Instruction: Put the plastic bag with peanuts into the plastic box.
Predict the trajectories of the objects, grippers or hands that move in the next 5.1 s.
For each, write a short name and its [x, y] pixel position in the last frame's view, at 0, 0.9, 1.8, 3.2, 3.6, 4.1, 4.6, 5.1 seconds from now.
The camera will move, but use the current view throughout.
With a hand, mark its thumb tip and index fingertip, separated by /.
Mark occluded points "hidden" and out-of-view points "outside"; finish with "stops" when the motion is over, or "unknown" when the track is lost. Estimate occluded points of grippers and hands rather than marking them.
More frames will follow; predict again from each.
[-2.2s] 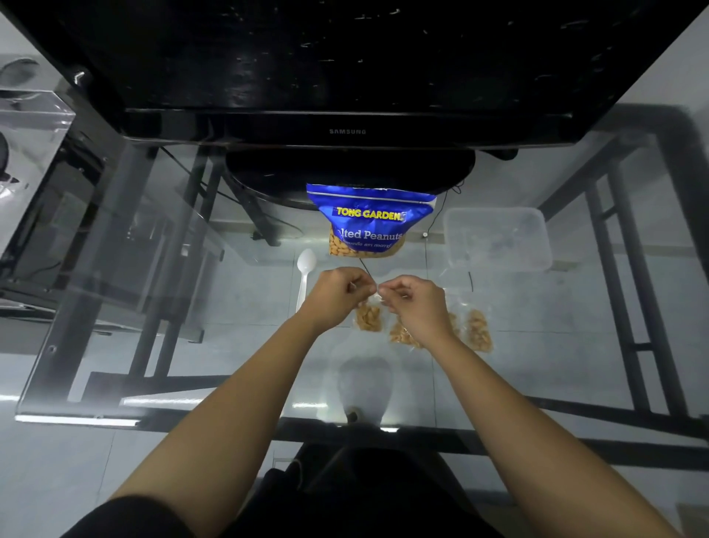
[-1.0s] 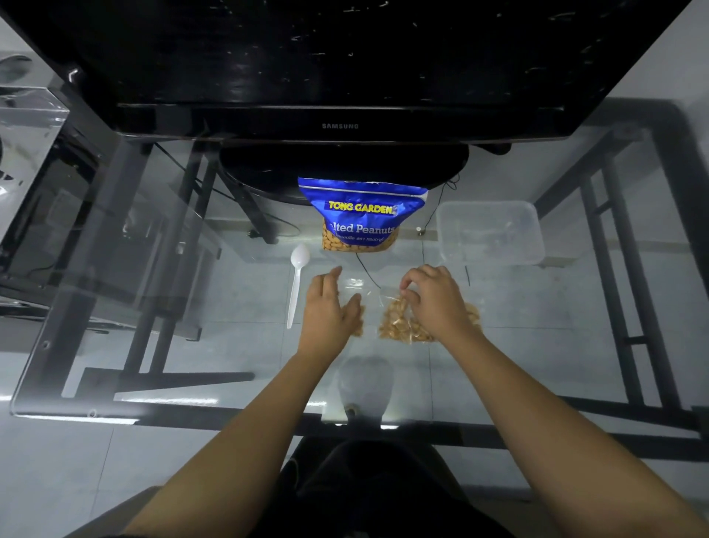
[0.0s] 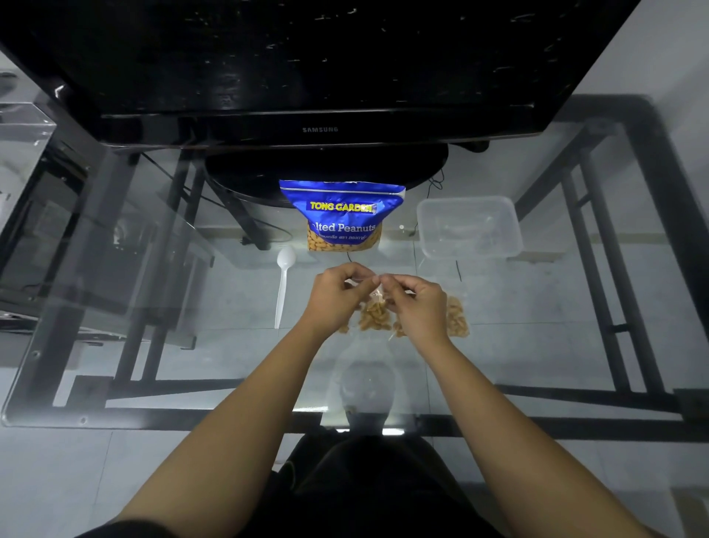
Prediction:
small clear bag of peanuts: [376, 310] [378, 308] [374, 311] [359, 325] stops
small clear bag of peanuts: [399, 326] [399, 326] [399, 326] [400, 306] [402, 310] [403, 312] [372, 316] [378, 316]
left hand: [375, 279]/[375, 281] [357, 278]/[359, 284] [363, 301]/[361, 302] [392, 273]/[395, 275] [400, 274]/[397, 278] [385, 279]/[379, 285] [359, 303]/[363, 307] [376, 294]/[367, 292]
right hand: [385, 276]/[381, 278] [381, 274]/[381, 283] [384, 268]/[379, 277] [420, 270]/[415, 268] [411, 271]/[406, 273] [413, 274]/[409, 277] [421, 308]/[432, 294] [423, 309]/[428, 298]

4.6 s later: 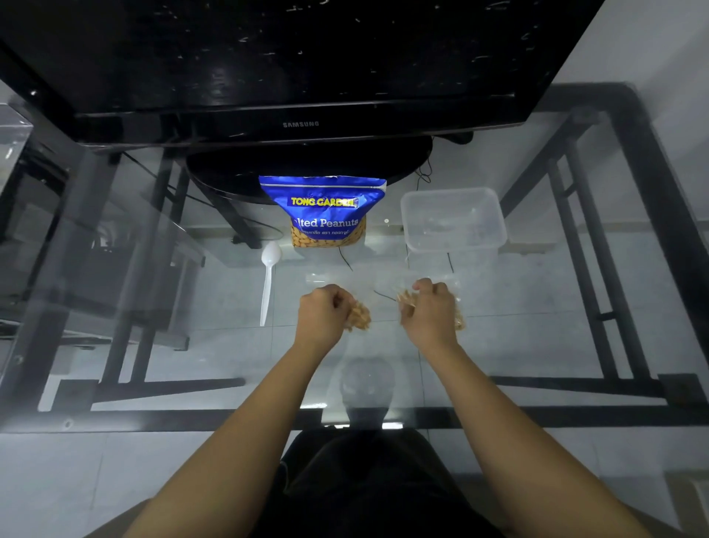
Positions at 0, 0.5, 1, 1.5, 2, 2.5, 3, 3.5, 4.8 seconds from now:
small clear bag of peanuts: [408, 300] [410, 301] [397, 298] [395, 301] [401, 306] [374, 305] [377, 311] [376, 317] [376, 317]
small clear bag of peanuts: [456, 312] [456, 312] [456, 312] [456, 312] [456, 312] [455, 301] [443, 306] [411, 310] [403, 303]
left hand: [344, 298]/[349, 302] [360, 288]/[352, 287] [384, 271]/[389, 270] [391, 265]/[391, 269] [380, 272]/[373, 280] [372, 298]/[366, 304] [374, 288]/[358, 284] [403, 287]/[405, 284] [398, 305]/[389, 293]
right hand: [406, 301]/[418, 288] [409, 303]/[414, 291] [408, 272]/[411, 264] [402, 266]/[401, 263] [405, 267]/[406, 265] [457, 293]/[471, 270] [432, 315]/[439, 293] [428, 277]/[421, 275] [429, 274]/[421, 274]

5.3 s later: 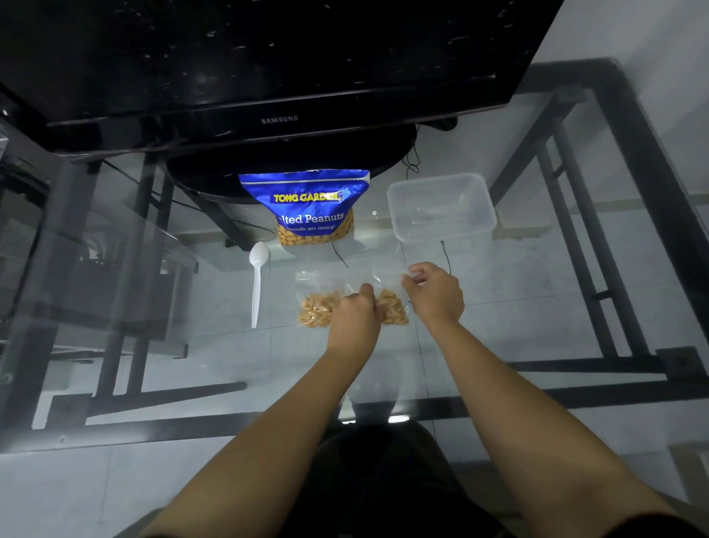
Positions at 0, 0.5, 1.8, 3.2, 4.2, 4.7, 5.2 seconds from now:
small clear bag of peanuts: hidden hidden hidden [401, 287] [435, 249] [411, 216] hidden
small clear bag of peanuts: [368, 310] [368, 310] [368, 310] [368, 310] [456, 243] [438, 210] [444, 210]
small clear bag of peanuts: [391, 303] [390, 304] [390, 304] [458, 289] [475, 238] hidden hidden
clear plastic box lid: [441, 206] [441, 206] [539, 192] [513, 206] stops
left hand: [377, 302]/[369, 301] [399, 230]/[374, 215] [395, 217]/[375, 211] [411, 327]/[413, 305] [444, 236]/[442, 228] [408, 211]/[400, 191] [409, 229]/[419, 214]
right hand: [406, 271]/[411, 267] [477, 223]/[504, 203] [548, 220]/[588, 189] [455, 307]/[442, 287] [457, 243]/[467, 219] [436, 204]/[438, 198] [457, 211]/[457, 198]

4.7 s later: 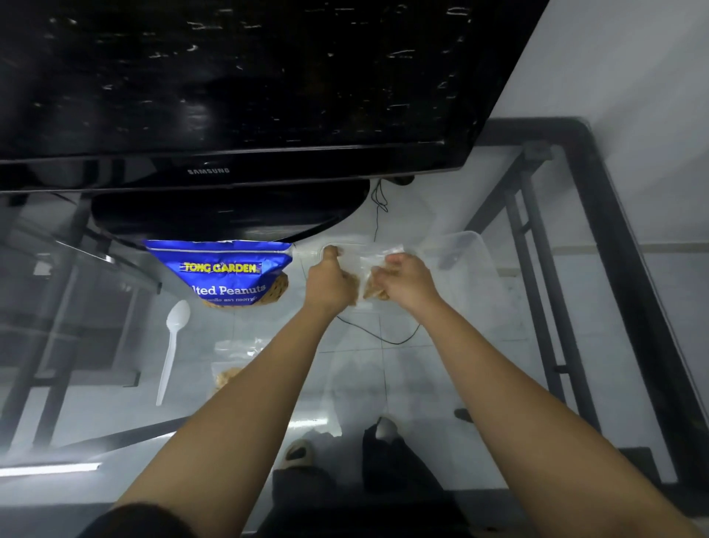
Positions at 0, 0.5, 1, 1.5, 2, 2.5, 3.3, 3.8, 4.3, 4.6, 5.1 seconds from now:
small clear bag of peanuts: [228, 369] [228, 369] [228, 369] [228, 369] [237, 379] [331, 390] [354, 290] [353, 291] hidden hidden hidden
small clear bag of peanuts: [266, 372] [266, 372] [266, 372] [266, 372] [258, 385] [348, 388] [383, 287] [383, 287] hidden hidden hidden
small clear bag of peanuts: [350, 282] hidden hidden hidden [339, 293] [339, 293] hidden hidden hidden hidden hidden
small clear bag of peanuts: [377, 282] [378, 284] [380, 290] [358, 300] [358, 300] [358, 300] hidden hidden hidden hidden hidden
clear plastic box lid: [460, 272] [460, 272] [460, 272] [460, 272] [460, 272] [460, 272] [460, 272] [456, 268] [400, 263] [373, 273] [369, 277]
left hand: [346, 278]/[341, 254] [346, 297]/[359, 281] [357, 289]/[370, 279] [333, 305]/[349, 282] [227, 391]/[231, 373] [324, 393]/[329, 373] [330, 283]/[330, 262] [313, 293]/[318, 276] [333, 262]/[335, 249] [317, 285]/[312, 272] [310, 288]/[306, 273]
right hand: [376, 273]/[383, 263] [399, 281]/[401, 266] [402, 287]/[395, 277] [372, 298]/[366, 287] [261, 397]/[274, 378] [356, 406]/[358, 383] [411, 281]/[415, 261] [462, 296]/[497, 269] [448, 250]/[450, 241] [415, 255]/[428, 244] [419, 270]/[421, 255]

